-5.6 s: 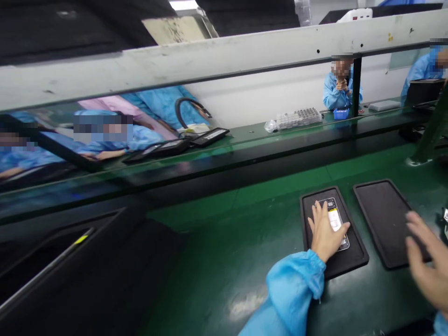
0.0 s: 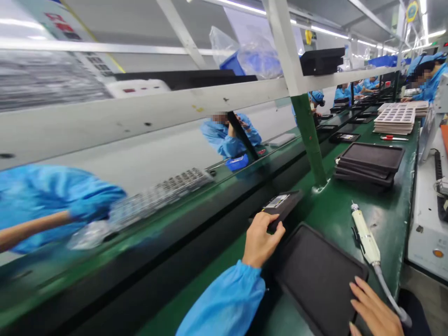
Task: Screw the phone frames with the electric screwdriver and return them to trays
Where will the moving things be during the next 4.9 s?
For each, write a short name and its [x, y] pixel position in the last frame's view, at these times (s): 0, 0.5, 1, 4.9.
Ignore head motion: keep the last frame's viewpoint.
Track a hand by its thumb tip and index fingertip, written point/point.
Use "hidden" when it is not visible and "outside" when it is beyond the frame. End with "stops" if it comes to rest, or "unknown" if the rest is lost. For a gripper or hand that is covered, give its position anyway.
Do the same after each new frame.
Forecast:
phone frame with white label and yellow tab: [277, 202] [305, 273] [302, 264] hidden
black foam tray: [277, 209] [312, 306] stops
left hand: [279, 223]/[279, 219] outside [307, 288]/[308, 272] unknown
right hand: [358, 318]/[345, 307] [347, 314]/[340, 296] [320, 268]/[321, 266] unknown

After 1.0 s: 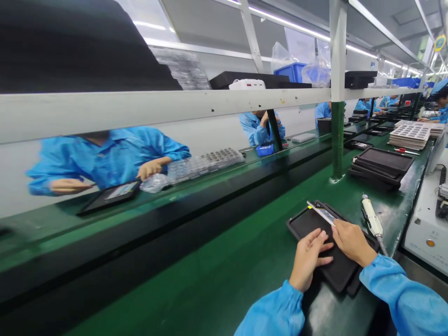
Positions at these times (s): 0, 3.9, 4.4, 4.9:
phone frame with white label and yellow tab: [323, 215] hidden hidden [333, 244]

